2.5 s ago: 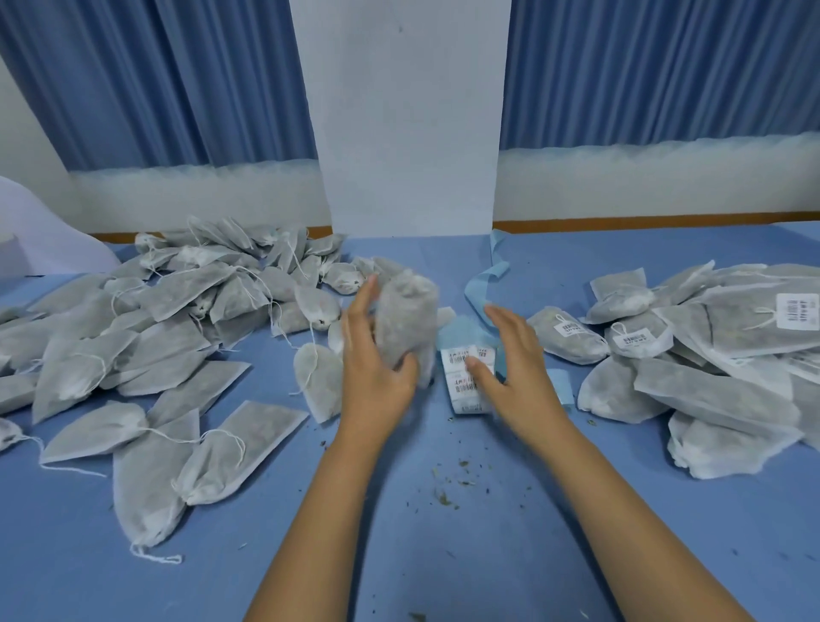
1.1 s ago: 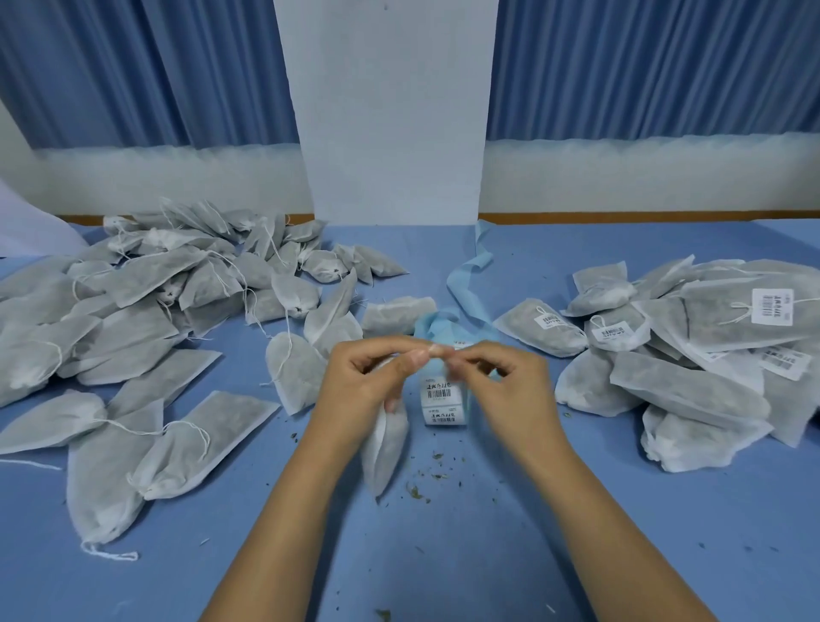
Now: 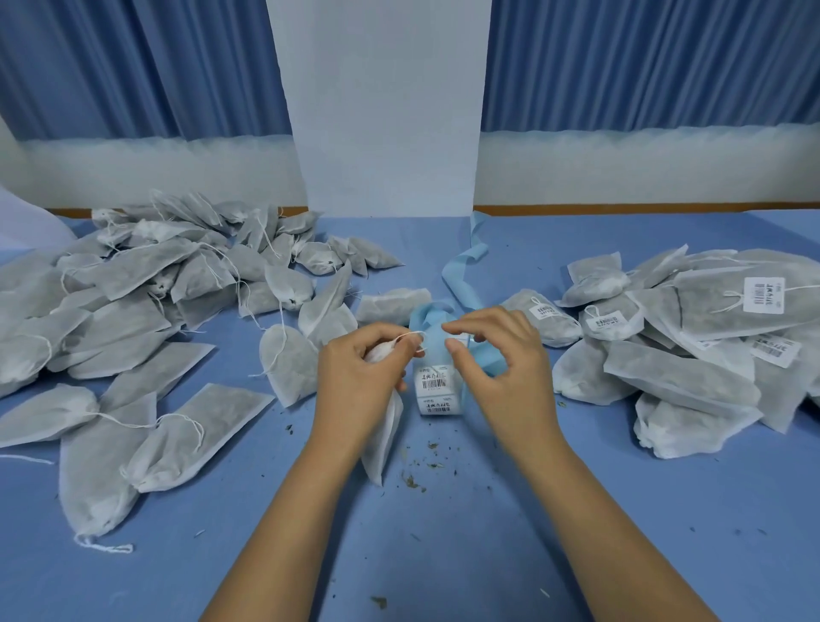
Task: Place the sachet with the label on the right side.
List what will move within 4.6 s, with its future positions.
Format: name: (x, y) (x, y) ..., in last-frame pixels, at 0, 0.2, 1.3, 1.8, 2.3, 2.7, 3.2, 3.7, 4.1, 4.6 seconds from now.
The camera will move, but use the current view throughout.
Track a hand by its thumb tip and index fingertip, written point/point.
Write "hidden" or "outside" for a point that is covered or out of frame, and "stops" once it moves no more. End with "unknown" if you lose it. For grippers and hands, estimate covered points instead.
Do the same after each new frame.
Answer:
white drawstring sachet: (382, 423) (386, 425) (371, 406) (389, 359) (400, 327) (419, 335) (396, 349) (355, 322) (409, 328) (374, 332)
label roll with blue backing strip: (438, 386) (438, 386) (438, 386) (438, 386) (438, 391) (441, 383) (437, 380) (448, 371) (446, 395) (447, 416)
white barcode label: hidden hidden hidden hidden hidden hidden hidden (447, 338) (459, 331) (479, 318)
left hand: (415, 333)/(420, 342) (424, 340)/(434, 348) (402, 350)/(394, 359) (396, 337)/(391, 301) (402, 354)/(421, 362) (439, 381)/(438, 352) (418, 356)/(425, 350) (383, 319)/(382, 308) (438, 346)/(430, 328) (378, 321)/(387, 288)
right hand: (448, 338)/(442, 331) (427, 348)/(429, 343) (451, 332)/(447, 345) (410, 370)/(408, 371) (440, 381)/(451, 374) (444, 354)/(443, 367) (444, 376)/(445, 370) (456, 341)/(473, 348) (454, 330)/(449, 367) (489, 316)/(490, 336)

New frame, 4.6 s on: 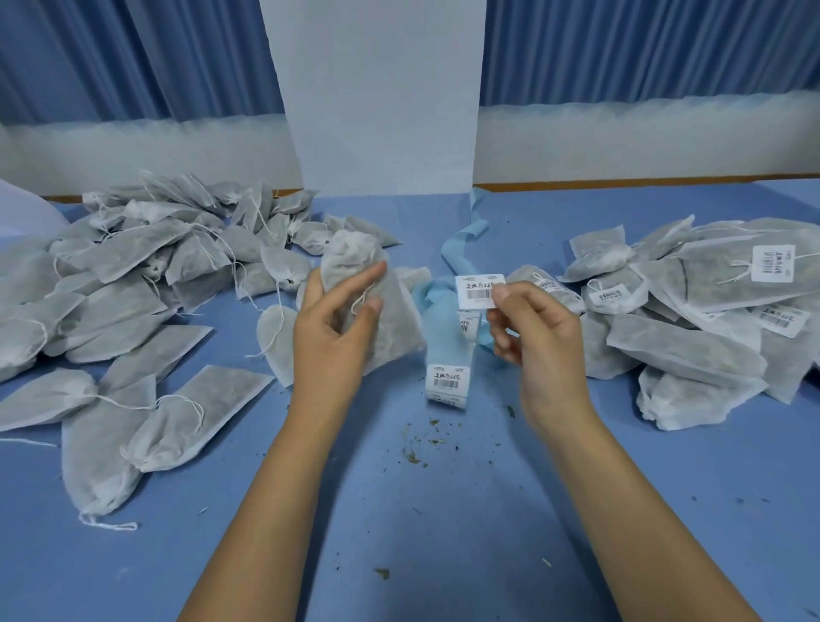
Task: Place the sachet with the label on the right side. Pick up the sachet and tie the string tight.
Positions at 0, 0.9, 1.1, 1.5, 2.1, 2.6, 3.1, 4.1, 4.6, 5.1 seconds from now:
white drawstring sachet: (372, 308) (399, 330) (397, 333) (399, 335) (409, 340) (414, 323) (420, 337) (651, 292) (691, 306) (690, 284)
white drawstring sachet: (331, 310) (331, 310) (331, 310) (331, 310) (331, 310) (331, 310) (331, 310) (331, 310) (343, 310) (355, 311)
white barcode label: (479, 291) (453, 279) (462, 276) (424, 314) (426, 325) (431, 329) (430, 329) hidden hidden (716, 285)
left hand: (376, 297)/(384, 262) (413, 328)/(428, 285) (414, 317)/(415, 271) (405, 334)/(425, 280) (427, 320)/(437, 289) (424, 320)/(437, 289) (439, 318)/(420, 247) (590, 249)/(571, 224) (392, 294)/(371, 267) (366, 345)/(364, 332)
right hand: (489, 289)/(490, 309) (439, 317)/(446, 288) (451, 308)/(455, 284) (434, 318)/(428, 321) (430, 326)/(429, 339) (434, 320)/(433, 345) (435, 316)/(443, 302) (688, 272)/(659, 276) (655, 284)/(640, 293) (641, 277)/(620, 292)

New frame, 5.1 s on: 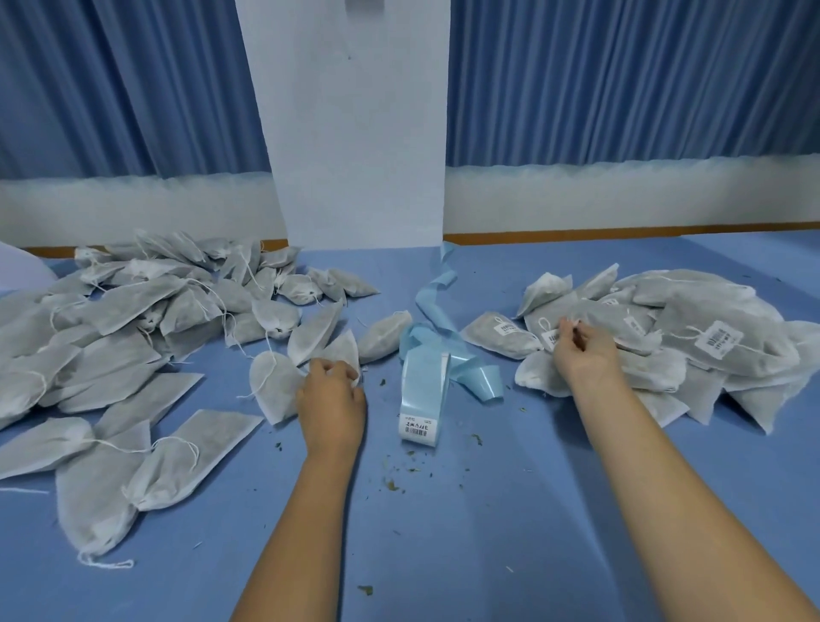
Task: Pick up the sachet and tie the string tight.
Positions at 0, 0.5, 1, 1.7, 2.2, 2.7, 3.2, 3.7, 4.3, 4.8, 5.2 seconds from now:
white drawstring sachet: (338, 355) (360, 349) (412, 334) (444, 322) (407, 375) (367, 429) (373, 456) (372, 451) (375, 450) stops
left hand: (348, 386)/(346, 374) (346, 383)/(321, 328) (399, 351)/(383, 310) (411, 345)/(433, 359) (384, 338)/(399, 327) (398, 352)/(398, 344) (405, 364)/(413, 372) (420, 387)/(421, 380) (403, 365)/(408, 365) (413, 365)/(408, 358) (408, 360)/(412, 359)
right hand: (578, 320)/(562, 333) (562, 323)/(548, 316) (418, 343)/(426, 304) (453, 322)/(482, 323) (379, 374)/(371, 358) (448, 333)/(439, 331) (439, 352)/(435, 356) (425, 354)/(422, 365) (422, 360)/(420, 367) (421, 364)/(418, 368) (408, 364)/(415, 362)

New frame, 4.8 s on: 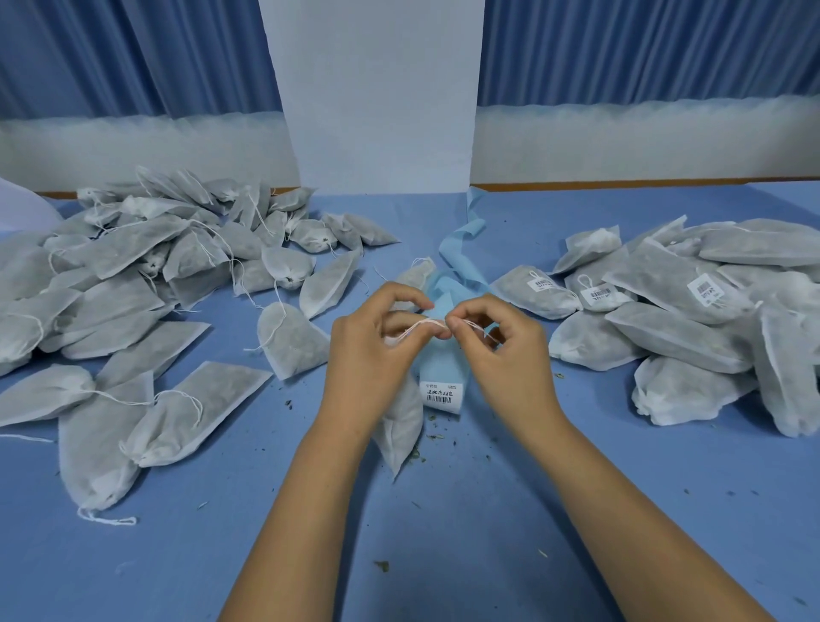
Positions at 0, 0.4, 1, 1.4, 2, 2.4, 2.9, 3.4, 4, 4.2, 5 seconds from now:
white drawstring sachet: (398, 421) (401, 420) (401, 418) (402, 420) (391, 419) (399, 402) (373, 366) (404, 320) (415, 339) (418, 344) (365, 318)
left hand: (440, 321)/(435, 313) (434, 316)/(440, 315) (432, 311)/(440, 282) (431, 315)/(437, 295) (429, 318)/(431, 323) (414, 361)/(417, 352) (354, 301)/(350, 302) (413, 311)/(372, 253) (436, 340)/(431, 292) (427, 335)/(430, 294) (350, 297)/(330, 253)
right hand: (449, 320)/(446, 326) (434, 320)/(442, 318) (448, 319)/(448, 330) (442, 317)/(443, 317) (476, 296)/(469, 308) (509, 286)/(495, 299) (407, 351)/(408, 361) (418, 343)/(412, 345) (434, 342)/(401, 315) (431, 340)/(417, 311) (459, 300)/(463, 321)

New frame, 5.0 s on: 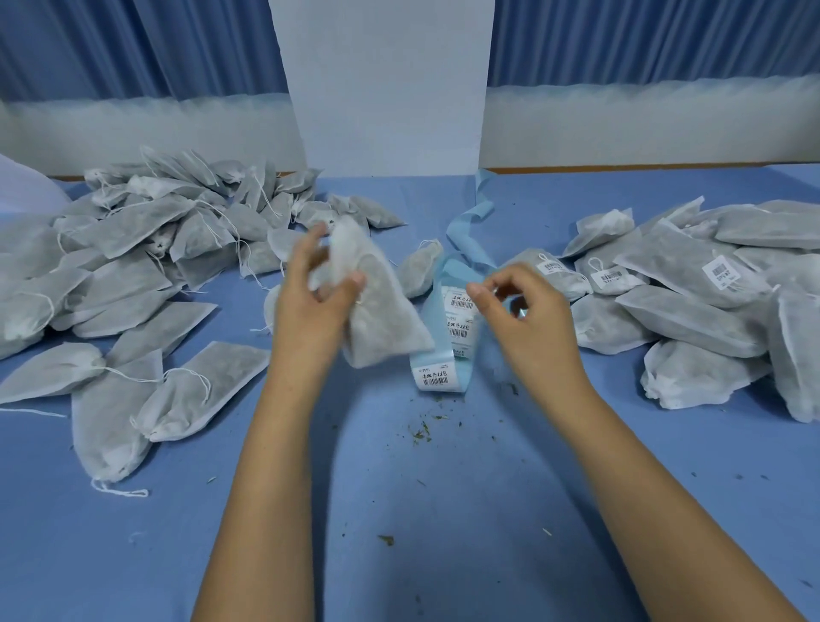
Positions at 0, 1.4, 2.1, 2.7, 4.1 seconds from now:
white drawstring sachet: (372, 298) (428, 303) (354, 297) (433, 292) (455, 318)
label roll with blue backing strip: (443, 350) (463, 316) (476, 318) (484, 318) (484, 318)
white barcode label: (436, 376) (454, 319) (349, 257) (466, 300) (455, 313)
left hand: (357, 276)/(336, 231) (448, 322)/(449, 303) (330, 272)/(343, 265) (454, 304)/(444, 282) (455, 306)/(428, 228)
right hand: (467, 280)/(471, 301) (456, 318)/(459, 307) (485, 311)/(496, 303) (473, 292)/(471, 317) (454, 301)/(459, 292)

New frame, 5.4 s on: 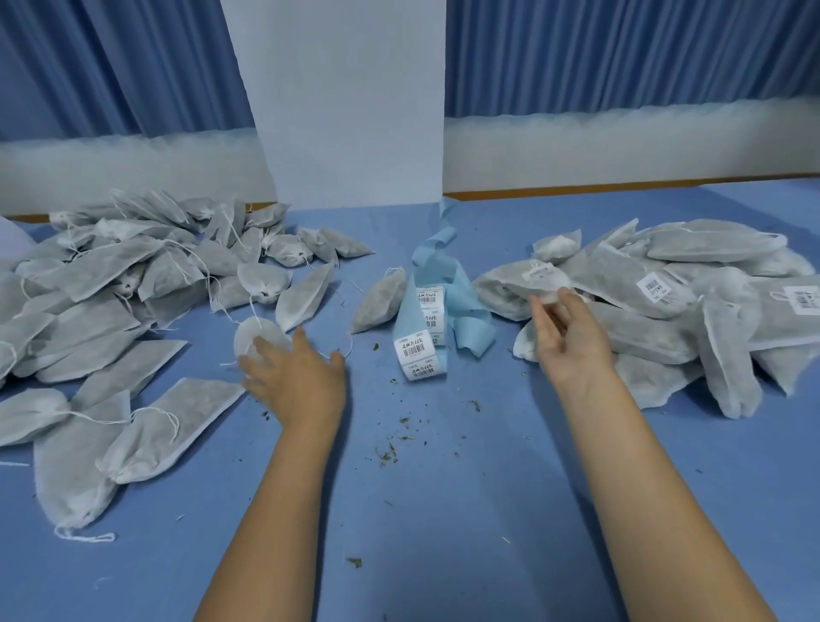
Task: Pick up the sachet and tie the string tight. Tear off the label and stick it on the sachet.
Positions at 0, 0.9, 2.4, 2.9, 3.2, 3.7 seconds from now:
white drawstring sachet: (260, 340) (413, 331) (357, 354) (362, 359) (354, 355) (368, 378)
left hand: (331, 352)/(294, 337) (382, 369)/(406, 313) (373, 330)/(393, 311) (410, 343)/(416, 336) (401, 333)/(405, 336) (408, 332)/(415, 337)
right hand: (552, 288)/(549, 291) (462, 325)/(447, 262) (409, 351)/(408, 362) (425, 330)/(422, 338) (403, 348)/(403, 353) (419, 333)/(420, 340)

